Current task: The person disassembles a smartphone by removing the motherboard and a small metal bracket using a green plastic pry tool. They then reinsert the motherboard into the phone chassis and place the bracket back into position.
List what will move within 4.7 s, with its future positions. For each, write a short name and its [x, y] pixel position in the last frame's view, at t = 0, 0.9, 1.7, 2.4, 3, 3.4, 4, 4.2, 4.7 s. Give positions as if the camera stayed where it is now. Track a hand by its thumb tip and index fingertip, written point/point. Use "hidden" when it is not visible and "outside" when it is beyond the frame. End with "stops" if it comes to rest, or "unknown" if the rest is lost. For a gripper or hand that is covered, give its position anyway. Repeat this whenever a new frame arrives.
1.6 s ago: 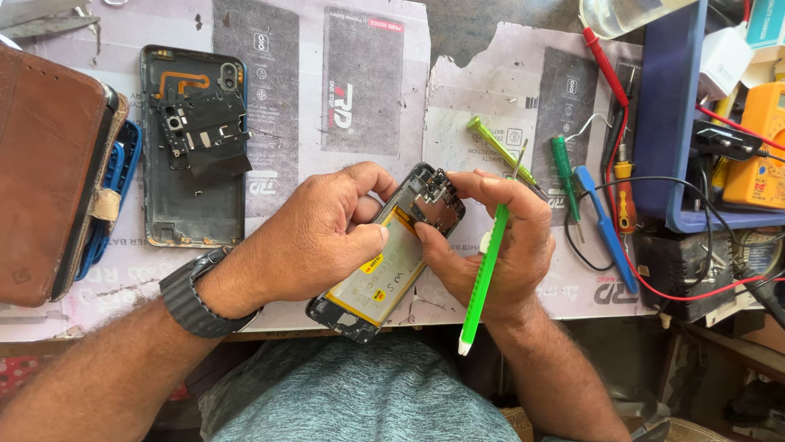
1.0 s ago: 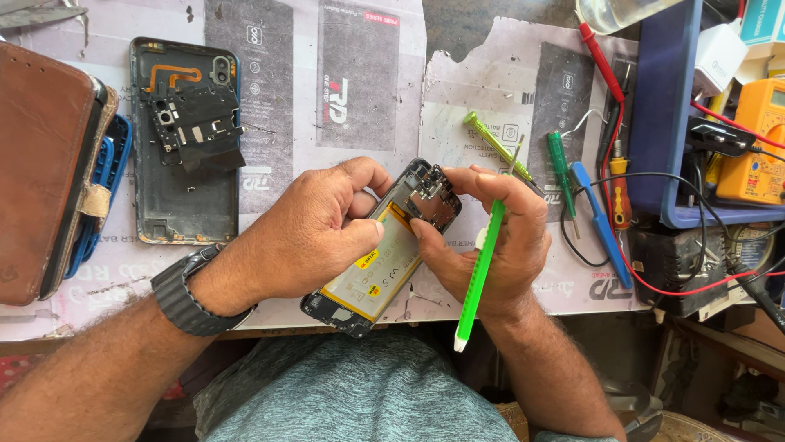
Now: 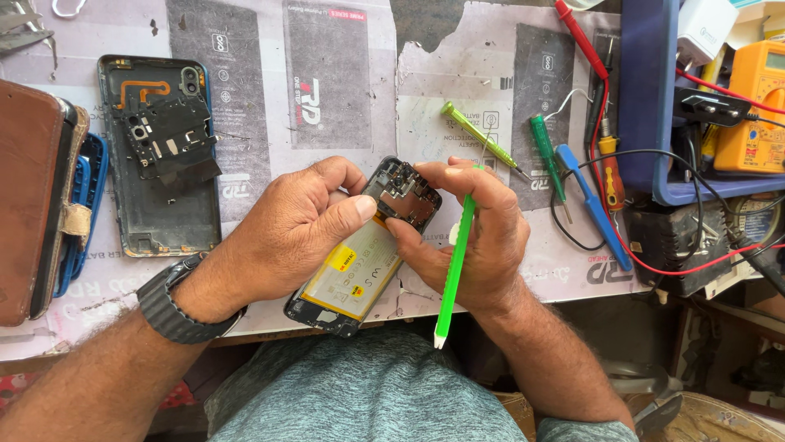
left hand: [368, 205]/[368, 206] [346, 209]/[380, 203] [347, 210]/[373, 206] [346, 214]/[375, 209] [339, 217]/[372, 209] [342, 224]/[369, 211] [347, 236]/[368, 212] [348, 229]/[365, 211] [358, 208]/[379, 189]

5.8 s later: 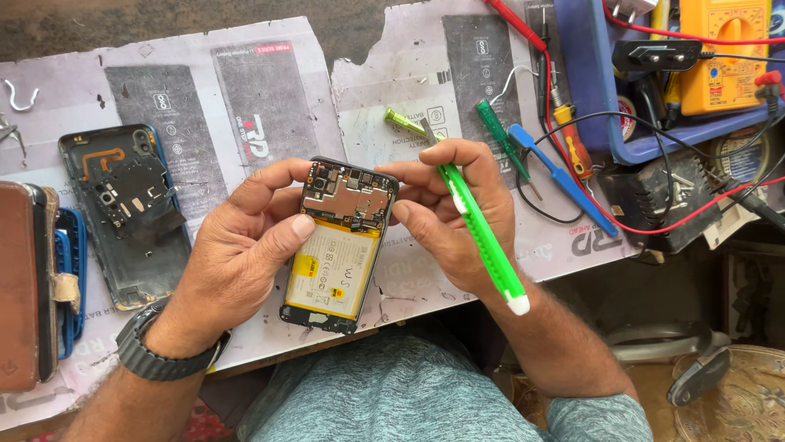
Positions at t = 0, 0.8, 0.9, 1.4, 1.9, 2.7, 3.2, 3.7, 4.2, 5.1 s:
smartphone chassis with yellow-edged battery: [337, 246] [331, 250] [328, 252] [324, 268] stops
copper-shielded motherboard: [348, 196] [342, 203] [342, 202] [342, 215] [338, 212] [344, 211] [346, 215] [351, 218] [355, 213] [341, 214]
bright green utility knife: [481, 231] [462, 229] [460, 228] [427, 260] [425, 265] [420, 251] [434, 261] [445, 261] [452, 252] [441, 233]
left hand: [304, 225]/[316, 171] [321, 226]/[313, 167] [321, 219]/[315, 172] [319, 216]/[309, 205] [317, 230]/[298, 203] [316, 230]/[304, 203] [315, 225]/[306, 217] [319, 221]/[317, 212] [319, 214]/[321, 201] [311, 205]/[324, 176]
right hand: [403, 209]/[427, 159] [392, 216]/[410, 163] [390, 212]/[407, 161] [368, 237]/[391, 185] [378, 224]/[398, 187] [383, 217]/[391, 193] [381, 227]/[394, 191] [387, 223]/[401, 192] [401, 208]/[412, 185] [463, 168]/[466, 138]

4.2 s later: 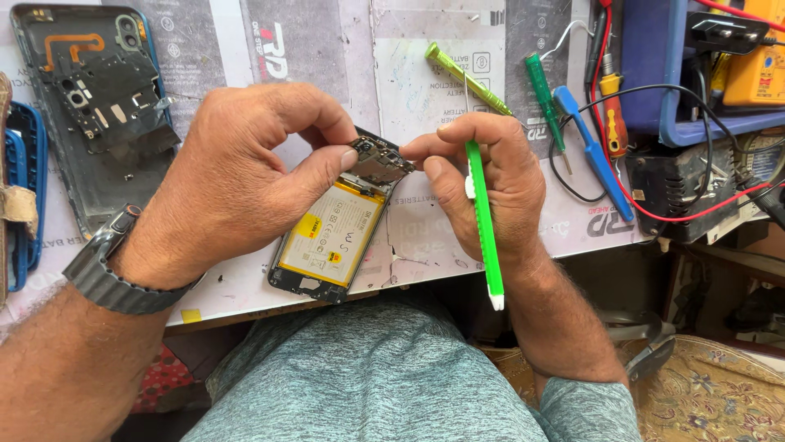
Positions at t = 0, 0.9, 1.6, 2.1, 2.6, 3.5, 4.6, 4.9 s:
bright green utility knife: [483, 219] [472, 197] [476, 227] [486, 197] [484, 191] [483, 191] [477, 188] [477, 187]
left hand: [344, 155]/[348, 140] [334, 144]/[352, 111] [356, 158]/[359, 120] stops
right hand: [430, 163]/[450, 138] [509, 127]/[523, 92] [453, 232]/[470, 205] [458, 208]/[460, 174] [455, 205]/[459, 170] stops

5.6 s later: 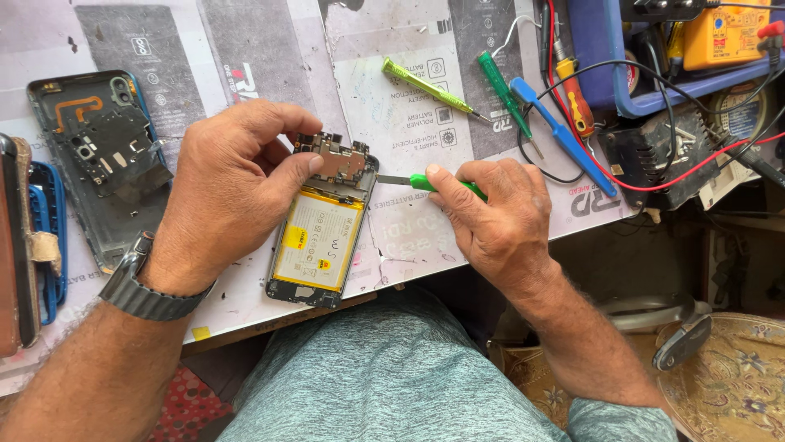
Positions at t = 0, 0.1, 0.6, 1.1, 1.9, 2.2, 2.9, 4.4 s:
copper-shielded motherboard: [332, 160] [333, 156] [325, 141] [341, 151] [262, 208] [261, 237] [269, 234] [273, 233]
bright green utility knife: [456, 187] [459, 189] [469, 185] [474, 192] stops
left hand: [318, 159]/[316, 132] [317, 156]/[315, 128] [301, 150]/[297, 113] [311, 161]/[303, 107] [90, 212]/[235, 157] [93, 250]/[230, 183] [81, 268]/[237, 182] [52, 300]/[226, 211]
right hand: [430, 200]/[430, 169] [432, 199]/[434, 171] [451, 194]/[458, 153] [369, 163]/[358, 139] [308, 232]/[266, 238] [292, 274]/[288, 213] [301, 259]/[319, 214] [307, 260]/[311, 216]

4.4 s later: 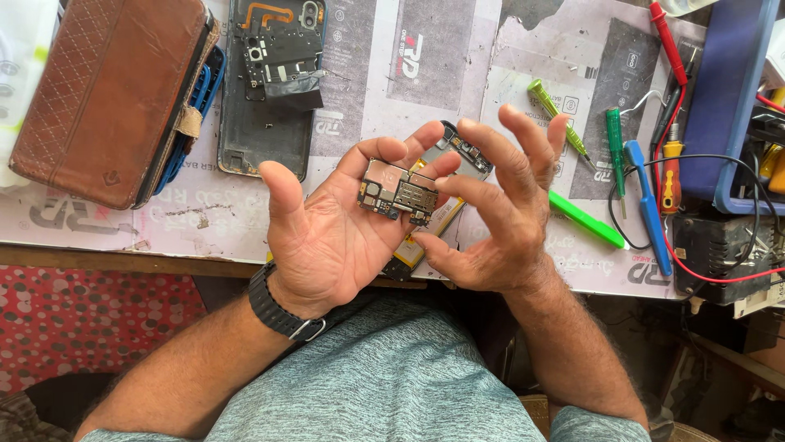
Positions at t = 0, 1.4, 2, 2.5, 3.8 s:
smartphone chassis with yellow-edged battery: [432, 205] [432, 205] [432, 205] [422, 207] [408, 219]
copper-shielded motherboard: [399, 192] [500, 235] [504, 241] stops
bright green utility knife: [579, 216] [579, 216] [579, 216] hidden [608, 203]
left hand: [251, 168]/[402, 152] [416, 240]/[392, 175] [398, 305]/[395, 205] [381, 278]/[383, 190] [383, 231]/[401, 191]
right hand: [414, 228]/[442, 189] [536, 241]/[531, 228] [535, 233]/[551, 214] [468, 160]/[481, 146] [583, 197]/[607, 177]

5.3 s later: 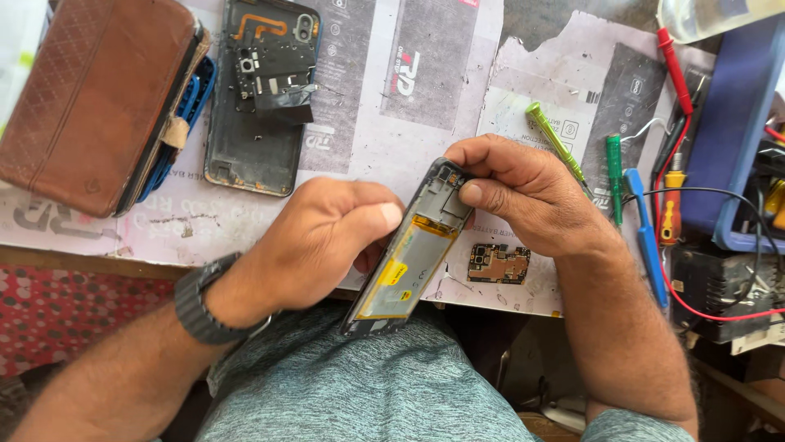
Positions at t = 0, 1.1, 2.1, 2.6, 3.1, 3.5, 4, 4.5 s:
smartphone chassis with yellow-edged battery: [408, 250] [421, 272] [413, 268] [418, 253] [425, 237] [426, 237] [421, 249] [425, 248]
left hand: [389, 210]/[411, 239] [407, 259]/[419, 267] [413, 211]/[416, 253] [404, 196]/[412, 226] [399, 187]/[414, 208] [401, 186]/[416, 204] [405, 192]/[417, 207] [403, 197]/[420, 206]
right hand: [469, 192]/[446, 163] [460, 192]/[444, 180] [457, 195]/[439, 179] [465, 192]/[440, 171] [480, 193]/[451, 171] stops

